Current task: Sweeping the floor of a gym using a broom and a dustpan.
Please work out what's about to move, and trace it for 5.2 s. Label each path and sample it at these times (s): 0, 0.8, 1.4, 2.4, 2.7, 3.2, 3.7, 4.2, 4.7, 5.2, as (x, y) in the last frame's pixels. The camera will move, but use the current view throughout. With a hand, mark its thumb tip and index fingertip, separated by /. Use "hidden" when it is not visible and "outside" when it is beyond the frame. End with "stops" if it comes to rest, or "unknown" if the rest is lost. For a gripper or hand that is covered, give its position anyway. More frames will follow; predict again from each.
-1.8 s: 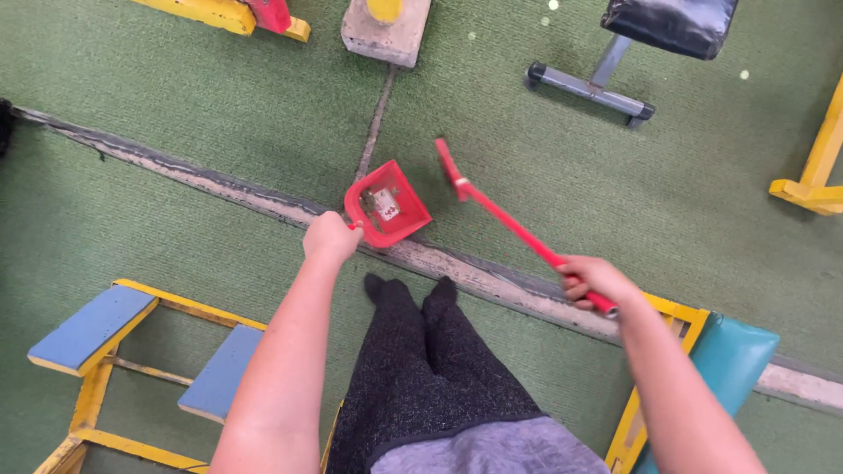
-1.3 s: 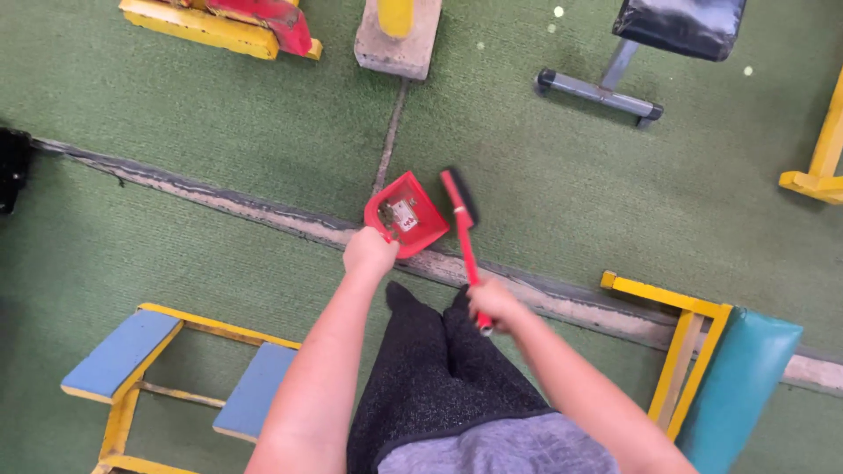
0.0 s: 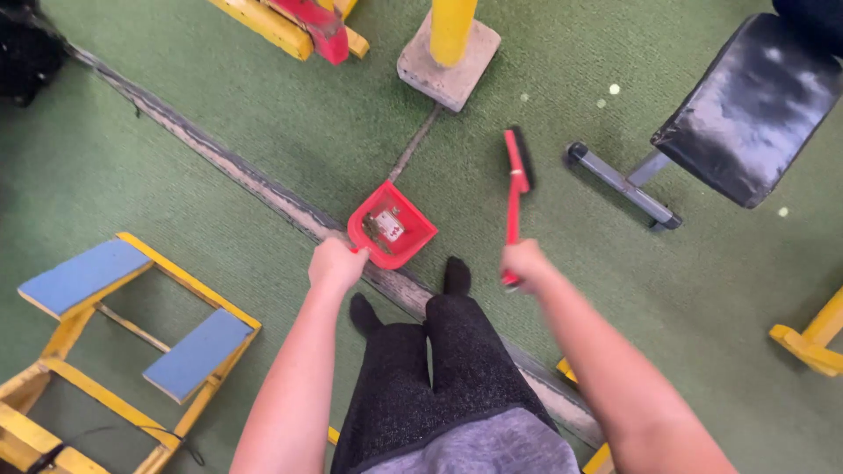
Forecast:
red long-handled dustpan: (391, 226) (388, 227) (379, 237) (319, 230) (244, 197) (198, 170) (189, 167) (177, 173) (180, 134) (187, 120)
red broom with black bristles: (514, 200) (533, 163) (449, 232) (391, 219) (371, 149) (270, 212) (296, 169) (235, 213) (310, 107) (246, 142)
left hand: (366, 253)/(353, 257) (367, 254)/(348, 259) (361, 263)/(347, 271) (271, 257)/(269, 268) (203, 222)/(202, 234) (193, 185)/(184, 189) (180, 187)/(171, 191) (161, 193)/(155, 198) (153, 160)/(150, 171) (164, 137)/(155, 144)
right hand: (502, 263)/(507, 261) (554, 210)/(546, 206) (508, 252)/(505, 252) (445, 270)/(436, 251) (400, 204)/(400, 202) (290, 268)/(292, 250) (299, 220)/(303, 214) (270, 267)/(274, 247) (318, 157)/(324, 159) (291, 174)/(289, 170)

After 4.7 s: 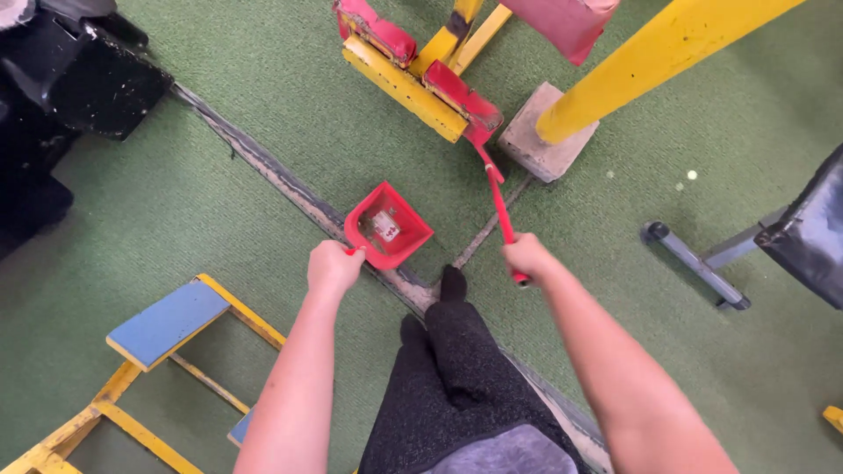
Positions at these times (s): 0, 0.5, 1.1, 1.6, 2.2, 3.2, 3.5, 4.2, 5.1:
red long-handled dustpan: (387, 226) (393, 212) (374, 208) (333, 215) (287, 159) (279, 163) (277, 182) (228, 146) (172, 74)
red broom with black bristles: (499, 204) (453, 240) (437, 194) (392, 260) (430, 235) (340, 221) (322, 248) (409, 275) (339, 192)
left hand: (363, 251)/(351, 258) (375, 229)/(357, 232) (347, 217)/(334, 222) (301, 221)/(296, 235) (273, 176)/(260, 169) (262, 190)/(248, 186) (259, 210)/(245, 218) (204, 144)/(198, 136) (134, 67)/(125, 69)
right hand: (505, 253)/(504, 252) (511, 280)/(491, 269) (448, 247)/(442, 235) (412, 327)/(417, 298) (418, 275)/(419, 278) (321, 275)/(322, 274) (340, 309)/(337, 302) (395, 299)/(392, 305) (325, 241)/(331, 236)

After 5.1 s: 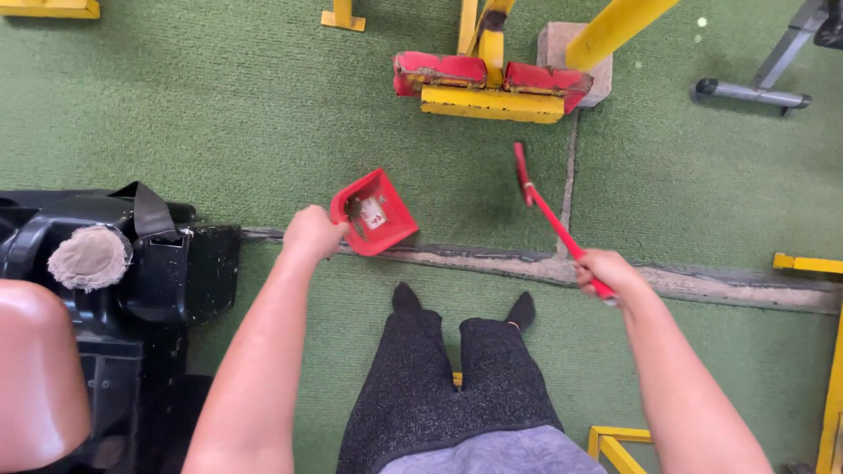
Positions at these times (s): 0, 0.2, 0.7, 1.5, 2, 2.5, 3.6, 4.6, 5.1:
red long-handled dustpan: (374, 213) (369, 212) (362, 218) (363, 220) (457, 236) (627, 244) (752, 199) (817, 189) (825, 190)
red broom with black bristles: (551, 219) (491, 220) (452, 248) (426, 244) (526, 278) (680, 299) (816, 252) outside outside
left hand: (348, 228)/(332, 236) (359, 231)/(343, 231) (353, 226)/(339, 226) (354, 245)/(338, 250) (429, 266)/(417, 289) (575, 275)/(564, 294) (713, 219)/(700, 237) (797, 222)/(788, 240) (815, 210)/(810, 226)
right hand: (577, 264)/(569, 257) (494, 260)/(495, 264) (521, 298)/(505, 276) (455, 287)/(446, 278) (559, 330)/(544, 314) (699, 350)/(692, 349) (837, 312)/(810, 290) outside outside

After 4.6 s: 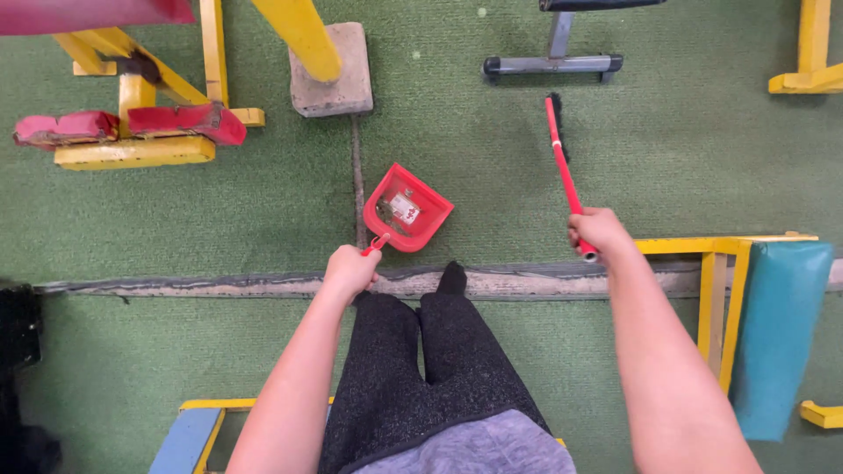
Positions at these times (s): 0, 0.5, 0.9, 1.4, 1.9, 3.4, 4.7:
red long-handled dustpan: (404, 211) (417, 209) (418, 203) (402, 207) (383, 213) (385, 283) (524, 263)
red broom with black bristles: (566, 176) (479, 242) (541, 161) (469, 206) (445, 156) (450, 315) (561, 307)
left hand: (376, 253)/(372, 272) (404, 235)/(403, 252) (401, 232)/(397, 254) (366, 250)/(361, 271) (362, 253)/(362, 278) (365, 321)/(351, 336) (519, 296)/(501, 289)
right hand: (569, 222)/(566, 224) (529, 291)/(513, 269) (546, 209)/(543, 209) (522, 243)/(506, 229) (466, 208)/(472, 207) (496, 377)/(482, 350) (586, 367)/(572, 349)

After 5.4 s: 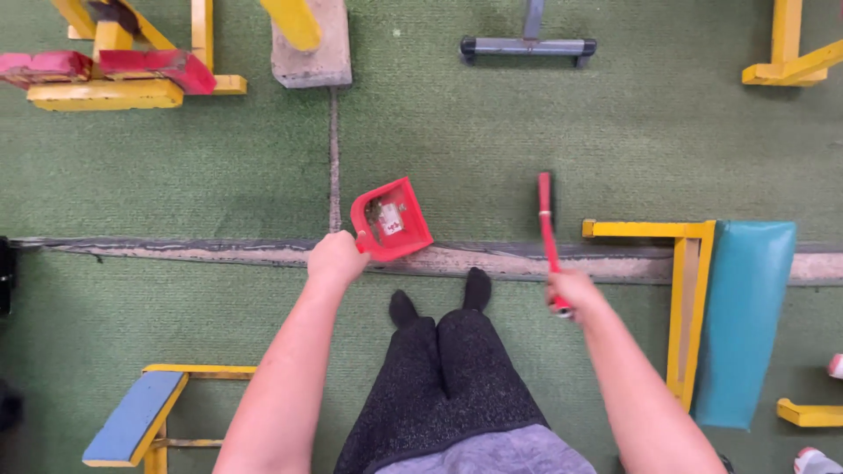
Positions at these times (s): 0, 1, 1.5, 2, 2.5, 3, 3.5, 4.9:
red long-handled dustpan: (390, 220) (355, 231) (360, 227) (472, 162) (546, 126) (548, 128) (547, 124) (603, 165)
red broom with black bristles: (548, 234) (430, 249) (424, 261) (571, 144) (705, 105) (576, 175) (689, 105) (714, 160)
left hand: (365, 255)/(351, 251) (341, 259)/(334, 255) (323, 263)/(323, 272) (446, 218)/(439, 230) (530, 166)/(515, 175) (536, 153)/(515, 165) (535, 154)/(512, 166) (577, 208)/(566, 219)
right hand: (548, 278)/(550, 280) (434, 295)/(434, 293) (469, 297)/(451, 281) (629, 190)/(611, 179) (708, 141)/(714, 141) (609, 224)/(596, 219) (702, 150)/(690, 148) (751, 221)/(733, 203)

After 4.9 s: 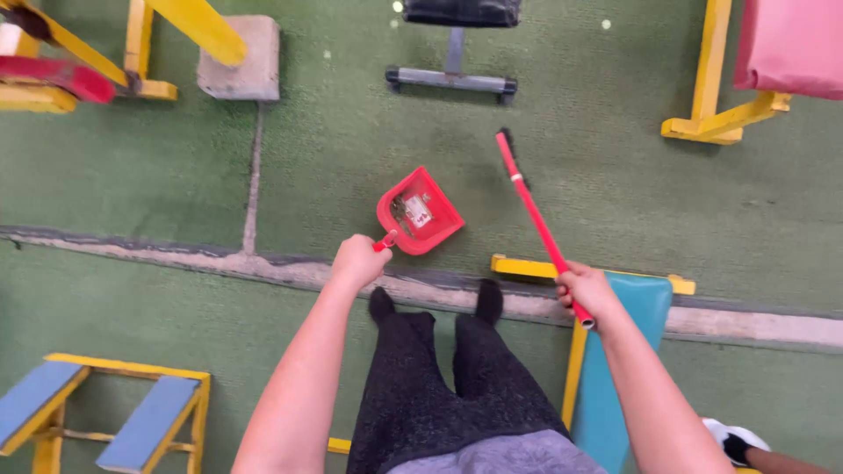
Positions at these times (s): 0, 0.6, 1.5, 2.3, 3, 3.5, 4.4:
red long-handled dustpan: (419, 212) (496, 202) (478, 192) (433, 164) (355, 123) (312, 107) (262, 137)
red broom with black bristles: (536, 217) (566, 234) (608, 195) (610, 159) (404, 168) (464, 110) (335, 53)
left hand: (385, 251)/(379, 260) (492, 238)/(475, 236) (462, 224)/(448, 227) (393, 187)/(381, 189) (338, 138)/(331, 144) (286, 129)/(279, 133) (227, 186)/(228, 193)
right hand: (558, 282)/(553, 261) (560, 293)/(560, 291) (603, 238)/(604, 242) (636, 201)/(630, 194) (428, 216)/(426, 201) (468, 145)/(471, 145) (386, 82)/(381, 85)

